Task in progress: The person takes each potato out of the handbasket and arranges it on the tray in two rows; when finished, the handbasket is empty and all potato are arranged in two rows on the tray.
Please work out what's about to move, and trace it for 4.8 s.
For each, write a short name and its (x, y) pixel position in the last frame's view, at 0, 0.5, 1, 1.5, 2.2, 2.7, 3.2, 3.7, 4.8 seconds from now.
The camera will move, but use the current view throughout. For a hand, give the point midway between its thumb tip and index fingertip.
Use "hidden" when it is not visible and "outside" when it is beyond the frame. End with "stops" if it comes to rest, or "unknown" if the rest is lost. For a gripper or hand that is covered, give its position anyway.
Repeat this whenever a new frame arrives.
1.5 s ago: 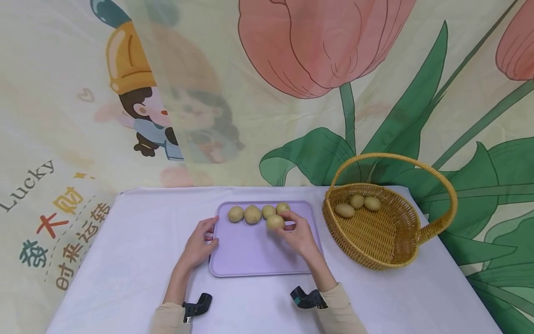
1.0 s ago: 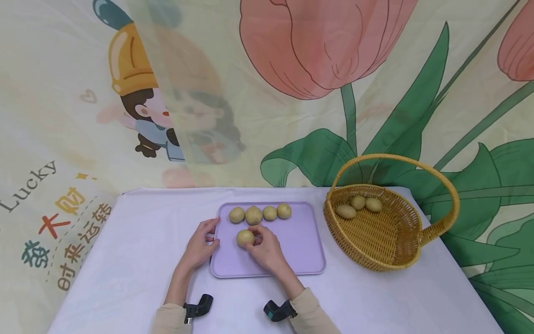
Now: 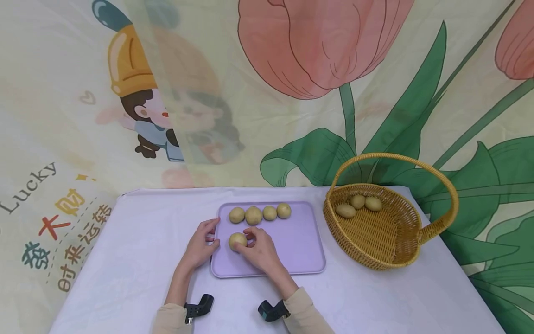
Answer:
right hand: (237, 240) (256, 226) (307, 206) (349, 202) (349, 208) (348, 211) (348, 213) (343, 213) (343, 214)

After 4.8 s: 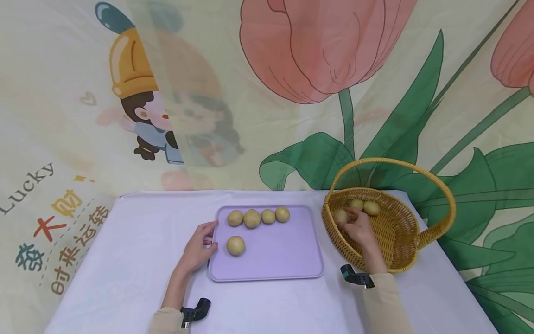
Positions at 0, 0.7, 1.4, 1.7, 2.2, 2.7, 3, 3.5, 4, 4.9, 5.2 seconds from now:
oval yellow potato: (340, 217) (341, 212) (290, 220) (272, 231) (255, 241) stops
right hand: (342, 218) (343, 210) (289, 220) (271, 230) (254, 241) (251, 244) (252, 243) (256, 238) (280, 220) (363, 194) (360, 197)

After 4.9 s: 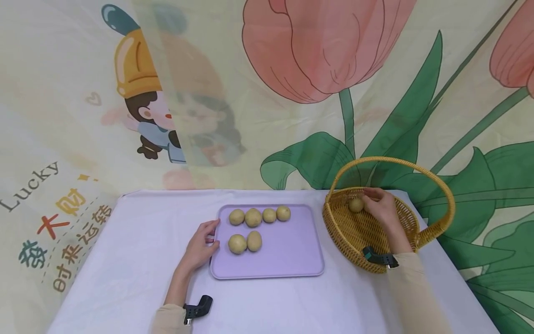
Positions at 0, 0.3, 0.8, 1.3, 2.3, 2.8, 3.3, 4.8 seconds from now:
small yellow potato: (356, 205) (356, 205) (354, 209) (353, 209) (349, 201) (334, 206) (302, 217) (268, 241)
right hand: (363, 193) (361, 196) (356, 201) (354, 206) (347, 200) (334, 206) (301, 219) (266, 240)

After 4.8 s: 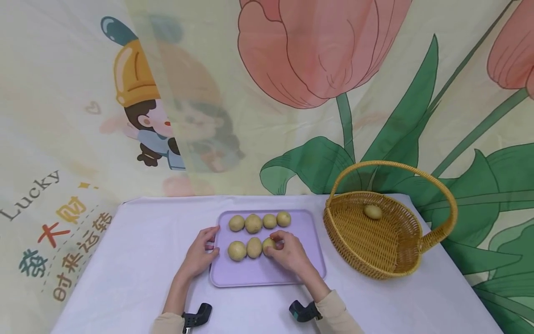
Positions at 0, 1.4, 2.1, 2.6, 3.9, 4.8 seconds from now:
oval yellow potato: (373, 212) (373, 212) (373, 212) (370, 212) (364, 216) (349, 214)
right hand: (266, 245) (347, 199) (376, 201) (375, 207) (367, 213) (353, 211)

